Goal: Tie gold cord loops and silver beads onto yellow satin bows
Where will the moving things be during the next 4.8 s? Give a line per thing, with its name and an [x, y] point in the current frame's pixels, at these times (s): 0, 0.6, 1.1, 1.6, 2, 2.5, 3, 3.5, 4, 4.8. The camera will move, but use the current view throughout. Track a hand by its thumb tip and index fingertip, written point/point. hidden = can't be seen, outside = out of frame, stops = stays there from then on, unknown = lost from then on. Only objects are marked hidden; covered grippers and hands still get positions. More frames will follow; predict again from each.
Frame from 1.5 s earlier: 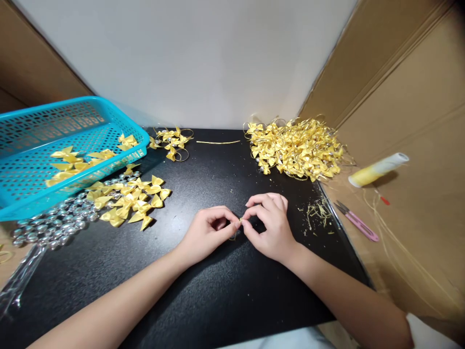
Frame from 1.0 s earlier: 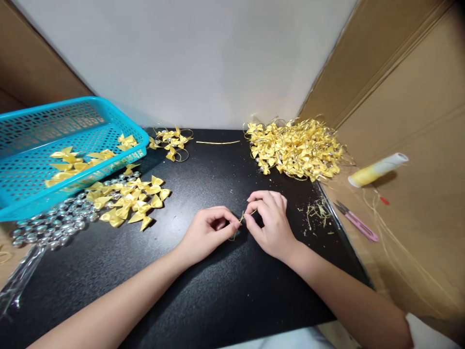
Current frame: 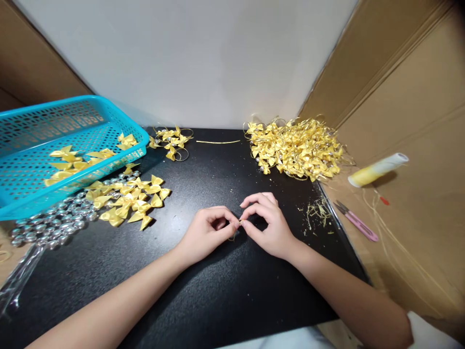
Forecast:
gold cord: [240, 220] [241, 220] [240, 220] [241, 220] [244, 217] [242, 219] [246, 216] [241, 219] [241, 219] [253, 219]
left hand: [239, 224]/[238, 233] [239, 224]/[237, 232] [238, 224]/[237, 233] [239, 224]/[237, 233] [238, 225]/[236, 233] [236, 226]/[236, 234] [232, 227]/[232, 232] [234, 228]/[233, 234] [234, 229]/[232, 234] [251, 231]/[245, 241]
right hand: [244, 219]/[243, 223] [246, 220]/[248, 223] [244, 220]/[246, 220] [247, 218]/[249, 220] [250, 219]/[251, 215] [249, 218]/[250, 219] [261, 203]/[263, 204] [248, 213]/[245, 218] [253, 210]/[250, 215] [351, 215]/[350, 218]

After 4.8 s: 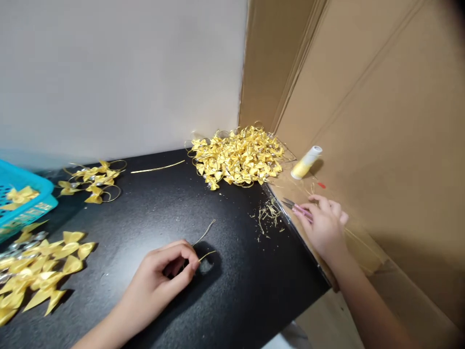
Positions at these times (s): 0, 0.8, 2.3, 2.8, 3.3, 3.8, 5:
gold cord: [202, 247] [264, 223] [246, 217] [244, 245] [206, 290] [201, 284] [199, 289]
pink thread snips: [299, 209] [286, 243] [310, 217] [311, 224] stops
yellow satin bow: [48, 296] [48, 296] [48, 296] [48, 296] [48, 296] [44, 315] [184, 254]
left hand: [198, 263]/[195, 276] [266, 224]/[259, 234] [247, 220]/[242, 229] [226, 258]/[226, 272] outside [65, 313]/[67, 298] [185, 252]/[186, 251]
right hand: [297, 210]/[299, 211] [289, 238]/[275, 251] [310, 216]/[309, 222] [229, 231]/[212, 253] [204, 208]/[215, 220] [222, 210]/[234, 228] [189, 250]/[195, 255]

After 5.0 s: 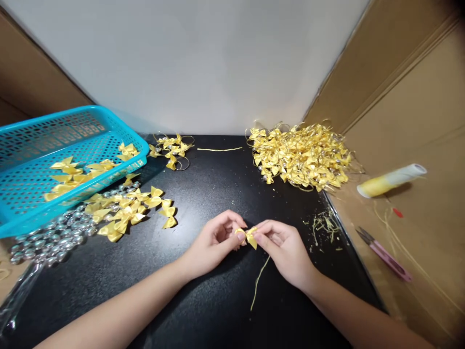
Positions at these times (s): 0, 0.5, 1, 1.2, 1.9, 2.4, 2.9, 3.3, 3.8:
yellow satin bow: [246, 237] [240, 225] [243, 220] [243, 223] [245, 234] stops
left hand: [248, 235]/[245, 234] [243, 227]/[243, 225] [246, 231]/[245, 217] [246, 237]/[247, 217] [245, 239]/[249, 219] stops
right hand: [252, 235]/[254, 241] [265, 228]/[263, 233] [257, 234]/[252, 238] [256, 235]/[250, 236] [255, 239]/[250, 245] stops

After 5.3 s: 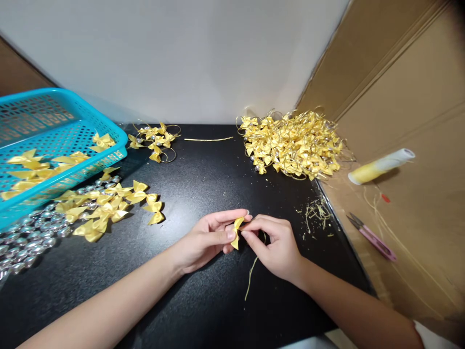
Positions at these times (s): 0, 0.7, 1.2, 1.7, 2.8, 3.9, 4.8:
gold cord: [254, 265] [254, 262] [255, 261] [256, 261] [256, 260] [301, 207] [262, 205]
yellow satin bow: [237, 231] [237, 228] [241, 229] [243, 227] [242, 225] [242, 224] [219, 211]
left hand: [239, 235]/[246, 214] [241, 235]/[246, 213] [248, 239]/[253, 219] [249, 239]/[252, 215] [247, 234]/[248, 219] [242, 232]/[249, 218] [211, 212]/[217, 196]
right hand: [245, 232]/[242, 239] [252, 227]/[248, 229] [246, 228]/[242, 233] [250, 229]/[249, 228] [252, 227]/[251, 220] [407, 190]/[405, 195] [305, 210]/[309, 203]

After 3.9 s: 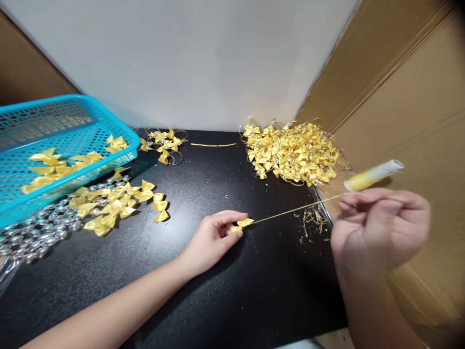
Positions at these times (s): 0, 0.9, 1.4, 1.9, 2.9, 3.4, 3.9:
gold cord: [298, 208] [262, 205] [247, 217] [247, 215] [251, 212] stops
yellow satin bow: [242, 225] [221, 212] stops
left hand: [243, 232]/[249, 220] [214, 212]/[220, 198] [119, 185]/[129, 185] [128, 182]/[124, 193] [253, 224]/[246, 221] [248, 229]/[250, 218] [253, 226]/[256, 224]
right hand: [387, 193]/[386, 198] [301, 210]/[305, 204] [275, 215]/[275, 216] [266, 218]/[264, 219] [257, 228]/[262, 234] [253, 227]/[256, 233] [253, 225]/[257, 226]

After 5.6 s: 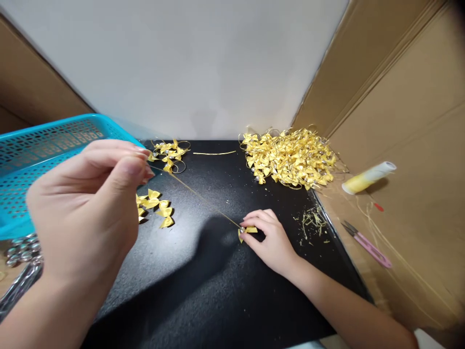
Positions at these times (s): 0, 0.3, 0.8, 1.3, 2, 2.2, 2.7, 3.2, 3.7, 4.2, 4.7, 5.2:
gold cord: [201, 198] [229, 229] [255, 240] [267, 229] [262, 243] [255, 238] [252, 236] [252, 235] [248, 235] [246, 232] [260, 232] [247, 236]
silver bead: [241, 231] [243, 229] [243, 228] [243, 229] [249, 235] [250, 233] [250, 234] [250, 234] [248, 235] [247, 233] [248, 233] [249, 237]
right hand: [242, 234]/[240, 230] [242, 240]/[240, 226] [265, 264]/[265, 267] [322, 218]/[318, 231] [259, 224]/[262, 233] [257, 230]/[264, 244] [254, 234]/[263, 247] [255, 233]/[264, 246] [256, 234]/[260, 249] [255, 232]/[251, 241] [250, 234]/[255, 221] [249, 233]/[251, 231]

